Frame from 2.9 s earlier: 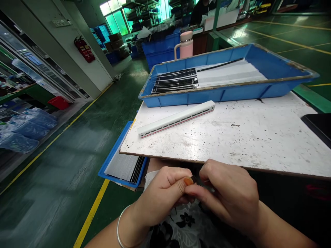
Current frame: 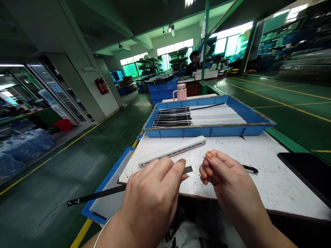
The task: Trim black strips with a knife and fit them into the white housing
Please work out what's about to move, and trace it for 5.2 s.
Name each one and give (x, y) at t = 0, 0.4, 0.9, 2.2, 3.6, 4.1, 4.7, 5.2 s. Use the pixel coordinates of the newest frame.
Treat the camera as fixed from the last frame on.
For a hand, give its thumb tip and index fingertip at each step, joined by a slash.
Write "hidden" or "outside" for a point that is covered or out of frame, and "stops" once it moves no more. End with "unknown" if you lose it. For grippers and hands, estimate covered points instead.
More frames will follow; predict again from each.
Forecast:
black plastic strip: (128, 187) (125, 189) (123, 187) (101, 162) (48, 119) (49, 121) (141, 188) (149, 200)
silver utility knife with black end: (241, 166) (241, 166) (241, 166) (223, 162) (220, 162) (220, 162) (217, 194) (194, 198)
left hand: (182, 174)/(186, 164) (182, 175)/(185, 169) (181, 177)/(184, 166) (163, 151)/(169, 145) (141, 113)/(150, 111) (142, 114)/(148, 114) (180, 191)/(191, 189) (182, 200)/(193, 200)
right hand: (207, 151)/(207, 167) (197, 162)/(194, 165) (183, 183)/(180, 185) (219, 163)/(219, 160) (217, 164)/(217, 160) (216, 164)/(217, 160) (216, 196)/(206, 197) (191, 205)/(195, 204)

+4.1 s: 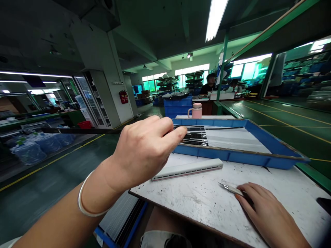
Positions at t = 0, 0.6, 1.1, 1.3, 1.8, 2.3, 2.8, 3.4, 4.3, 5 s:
black plastic strip: (111, 131) (162, 202) (167, 218) (167, 217) (169, 220) (170, 222) (172, 223) (172, 224) (158, 219) (156, 217)
silver utility knife with black end: (240, 193) (244, 229) (217, 227) (214, 226) hidden hidden hidden hidden (244, 225) hidden
left hand: (175, 134)/(178, 134) (202, 215)/(214, 216) (202, 227)/(214, 231) (201, 228)/(214, 231) (204, 232)/(216, 238) (204, 234)/(215, 242) (205, 234)/(217, 240) (205, 235)/(218, 242) (197, 226)/(208, 226) (197, 234)/(210, 236)
right hand: (236, 195)/(236, 190) (243, 231)/(231, 231) (214, 235)/(217, 236) (212, 234)/(213, 236) (212, 233)/(213, 238) (212, 238)/outside (212, 238)/(217, 247) (211, 242)/outside (231, 218)/(226, 215) (208, 244)/(222, 247)

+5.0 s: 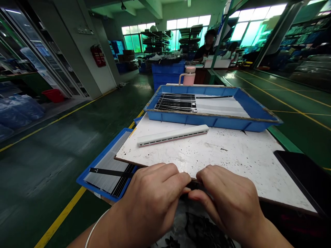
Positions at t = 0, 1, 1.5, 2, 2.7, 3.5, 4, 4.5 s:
black plastic strip: (140, 176) (142, 177) (143, 179) (140, 177) (134, 177) (140, 173) (168, 163) (192, 136)
silver utility knife with black end: hidden hidden hidden (210, 189) (210, 179) (232, 162) (228, 154) hidden
left hand: (180, 186)/(192, 186) (180, 186)/(191, 189) (178, 187)/(192, 189) (181, 184)/(192, 184) (180, 181)/(189, 178) (177, 173)/(185, 170) (154, 132)/(155, 134) (144, 147)/(138, 128)
right hand: (191, 192)/(201, 192) (190, 193)/(201, 199) (188, 198)/(201, 203) (198, 184)/(199, 189) (195, 174)/(195, 173) (203, 153)/(211, 152) (170, 169)/(163, 165) (177, 138)/(180, 143)

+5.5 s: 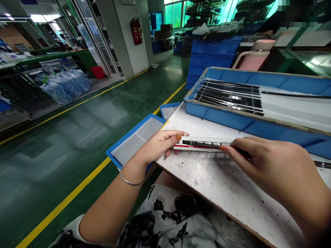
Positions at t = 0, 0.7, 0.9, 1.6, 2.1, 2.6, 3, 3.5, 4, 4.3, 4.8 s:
black plastic strip: (243, 152) (239, 153) (239, 154) (239, 154) (244, 156) (251, 169) (265, 167) (260, 166) (257, 158) (224, 127) outside
white train housing with red stripe: (225, 147) (223, 150) (223, 151) (228, 152) (242, 153) (248, 164) (258, 163) (255, 163) (244, 151) (214, 128) (289, 136)
left hand: (185, 136)/(188, 136) (185, 139)/(191, 138) (187, 142)/(191, 138) (188, 146)/(191, 139) (187, 147)/(189, 137) (198, 151)/(194, 134) (210, 145)/(197, 130) (205, 142)/(200, 129) (184, 131)/(187, 122) (163, 120)/(166, 112) (230, 130)/(229, 116)
right hand: (226, 148)/(235, 152) (228, 150)/(242, 157) (228, 151)/(240, 155) (224, 151)/(237, 155) (213, 159)/(214, 138) (225, 159)/(221, 149) (235, 158)/(230, 146) (231, 159)/(229, 145) (238, 156)/(243, 138) (255, 176)/(258, 176) (300, 147)/(244, 124)

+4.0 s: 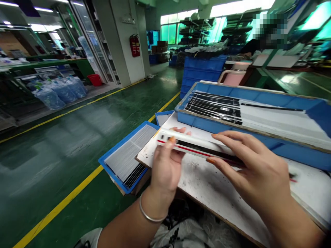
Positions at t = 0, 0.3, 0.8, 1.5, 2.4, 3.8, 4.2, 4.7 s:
black plastic strip: (225, 157) (203, 134) (272, 144) (294, 154) (242, 140) (223, 141) (246, 147) (226, 140)
white train housing with red stripe: (221, 154) (200, 134) (267, 140) (292, 150) (238, 138) (219, 139) (241, 145) (222, 139)
left hand: (172, 136)/(174, 129) (155, 127)/(157, 121) (203, 136)/(203, 125) (222, 141)/(215, 129) (187, 131)/(187, 125) (168, 132)/(170, 125) (192, 138)/(188, 129) (169, 133)/(169, 125)
right hand: (213, 157)/(217, 142) (221, 171)/(220, 169) (244, 146)/(214, 131) (240, 140)/(221, 131) (264, 135)/(241, 136) (254, 142)/(239, 132) (248, 140)/(231, 137) (271, 136)/(243, 136)

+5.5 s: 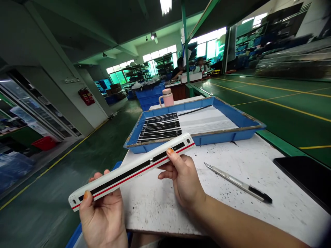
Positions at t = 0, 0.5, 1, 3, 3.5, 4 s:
black plastic strip: (137, 169) (136, 170) (136, 170) (130, 169) (134, 163) (186, 138)
white train housing with red stripe: (134, 170) (134, 171) (134, 171) (129, 169) (130, 166) (133, 179)
left hand: (91, 187)/(91, 181) (88, 189)/(90, 181) (88, 189)/(89, 182) (93, 184)/(92, 177) (96, 183)/(92, 179) (105, 193)/(95, 186)
right hand: (166, 148)/(157, 154) (169, 149)/(158, 154) (174, 149)/(158, 156) unknown

